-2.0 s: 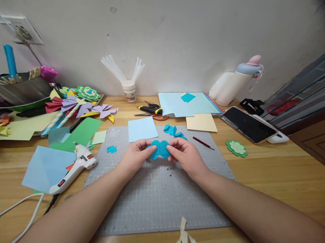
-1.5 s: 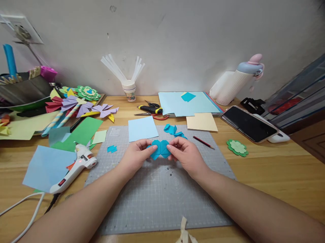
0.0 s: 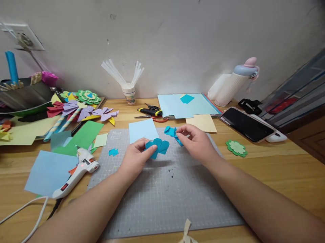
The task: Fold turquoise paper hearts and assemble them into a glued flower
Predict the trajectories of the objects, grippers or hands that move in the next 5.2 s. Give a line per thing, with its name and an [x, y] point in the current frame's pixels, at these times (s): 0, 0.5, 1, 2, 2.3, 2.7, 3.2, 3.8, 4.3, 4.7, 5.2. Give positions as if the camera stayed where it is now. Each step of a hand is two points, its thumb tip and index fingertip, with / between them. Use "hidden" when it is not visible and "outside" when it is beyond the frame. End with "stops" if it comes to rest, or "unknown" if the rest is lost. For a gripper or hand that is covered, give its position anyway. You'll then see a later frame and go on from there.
turquoise paper heart flower assembly: [157, 147] [150, 141] [150, 141] [154, 148] [152, 146] [159, 162] [148, 139] [150, 141] [154, 143] [156, 145] [157, 145]
folded turquoise paper heart: [178, 138] [180, 139] [179, 138] [172, 146] [163, 147] [171, 168] [167, 148] stops
left hand: [158, 146]/[155, 150] [150, 139]/[149, 145] [150, 140]/[150, 144] [153, 144]/[158, 145] [152, 142]/[157, 144] [165, 163]/[159, 165] [148, 138]/[150, 140] [151, 140]/[151, 141] [156, 142]/[154, 145] [156, 142]/[156, 145] [158, 145]/[158, 148]
right hand: [178, 134]/[177, 134] [182, 145]/[176, 131] [183, 143]/[176, 132] [175, 140]/[171, 136] [171, 144]/[167, 138] [161, 157]/[165, 156] [168, 144]/[170, 147] [168, 146]/[173, 149] [166, 146]/[170, 149] [166, 146]/[170, 149] [167, 144]/[171, 142]

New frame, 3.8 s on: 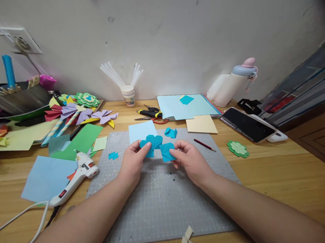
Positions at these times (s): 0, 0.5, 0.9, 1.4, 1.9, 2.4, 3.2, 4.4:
turquoise paper heart flower assembly: [151, 144] [155, 147] [157, 148] [158, 148] [160, 151] [160, 152] [159, 153] [158, 151]
left hand: [152, 143]/[152, 144] [157, 146]/[155, 148] [157, 145]/[157, 148] [159, 148]/[159, 151] [163, 151]/[162, 154] [164, 154]/[165, 157] [164, 154]/[164, 156] [162, 151]/[159, 156]
right hand: [169, 149]/[175, 152] [167, 149]/[172, 151] [167, 149]/[172, 152] [169, 147]/[172, 145] [167, 149]/[170, 153] [167, 151]/[171, 154] [167, 153]/[171, 155] [163, 157]/[162, 158]

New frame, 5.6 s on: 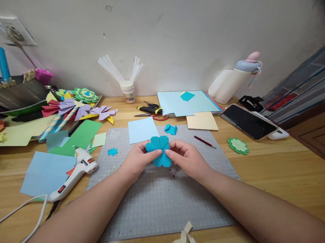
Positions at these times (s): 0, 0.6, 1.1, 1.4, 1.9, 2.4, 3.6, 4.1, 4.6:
turquoise paper heart flower assembly: [159, 151] [160, 149] [160, 149] [161, 149] [160, 150] [165, 162] [165, 166] [159, 148] [159, 147]
left hand: [163, 151]/[160, 151] [162, 149]/[160, 151] [159, 146]/[159, 152] [162, 148]/[160, 153] [165, 151]/[163, 154] [168, 164]/[167, 166] [168, 169]/[168, 168] [163, 148]/[162, 152] [163, 147]/[161, 152]
right hand: [165, 151]/[169, 155] [165, 152]/[166, 155] [164, 151]/[165, 154] [164, 148]/[166, 152] [164, 151]/[166, 155] [167, 153]/[172, 158] [167, 156]/[172, 161] [163, 151]/[162, 153] [163, 152]/[162, 157]

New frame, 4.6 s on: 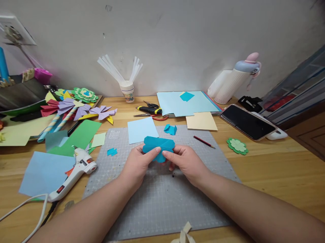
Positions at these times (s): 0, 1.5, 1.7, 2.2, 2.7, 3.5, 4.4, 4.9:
turquoise paper heart flower assembly: [158, 147] [162, 147] [162, 147] [169, 168] [167, 154] [164, 148] stops
left hand: [162, 147]/[160, 153] [162, 148]/[162, 151] [162, 149]/[161, 150] [155, 162]/[163, 162] [160, 155]/[161, 159] [164, 152]/[163, 155] [164, 152]/[163, 152] [165, 153]/[162, 156]
right hand: [162, 152]/[161, 157] [165, 150]/[165, 154] [164, 150]/[162, 152] [176, 165]/[166, 158] [168, 157]/[162, 155] [164, 152]/[161, 152] stops

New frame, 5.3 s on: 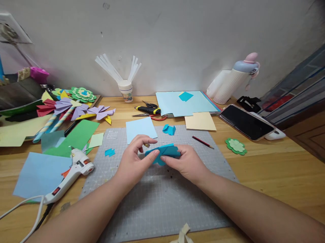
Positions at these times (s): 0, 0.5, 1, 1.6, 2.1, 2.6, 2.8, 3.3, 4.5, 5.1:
turquoise paper heart flower assembly: [162, 153] [161, 155] [162, 155] [162, 155] [161, 158] [170, 173] [171, 173] [168, 169] [165, 159] [164, 155]
left hand: [157, 151]/[156, 146] [158, 154]/[156, 155] [160, 153]/[159, 155] [161, 155]/[158, 158] [161, 154]/[159, 158] [155, 162]/[162, 164] [156, 166]/[166, 164] [157, 166]/[166, 170] [161, 152]/[159, 148] [158, 142]/[159, 145]
right hand: [161, 157]/[160, 160] [160, 159]/[162, 162] [160, 158]/[159, 159] [161, 160]/[164, 165] [163, 162]/[165, 167] [174, 165]/[166, 164] [178, 162]/[170, 163] [175, 160]/[169, 162] [164, 164]/[165, 166] [164, 157]/[166, 159]

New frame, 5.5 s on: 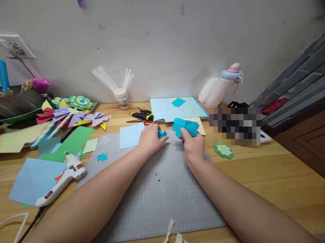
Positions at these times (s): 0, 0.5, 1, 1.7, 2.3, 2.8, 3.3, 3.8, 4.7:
turquoise paper heart flower assembly: [184, 128] [174, 130] [158, 154] [150, 166] [150, 156] [153, 155] [155, 154] [149, 173] [148, 179]
folded turquoise paper heart: [161, 134] [155, 140] [138, 162] [144, 153] [130, 147] [136, 149] [136, 148] [140, 159] [136, 171]
left hand: [167, 138]/[163, 132] [151, 135]/[154, 138] [140, 150]/[138, 153] [142, 154]/[143, 154] [127, 142]/[126, 145] [136, 148]/[134, 148] [135, 147]/[133, 148] [141, 155]/[139, 152] [143, 164]/[139, 159]
right hand: [182, 128]/[182, 129] [172, 131]/[173, 131] [157, 155]/[151, 154] [152, 170]/[149, 173] [148, 159]/[146, 157] [151, 159]/[149, 159] [151, 157]/[152, 156] [149, 175]/[145, 173] [149, 183]/[146, 181]

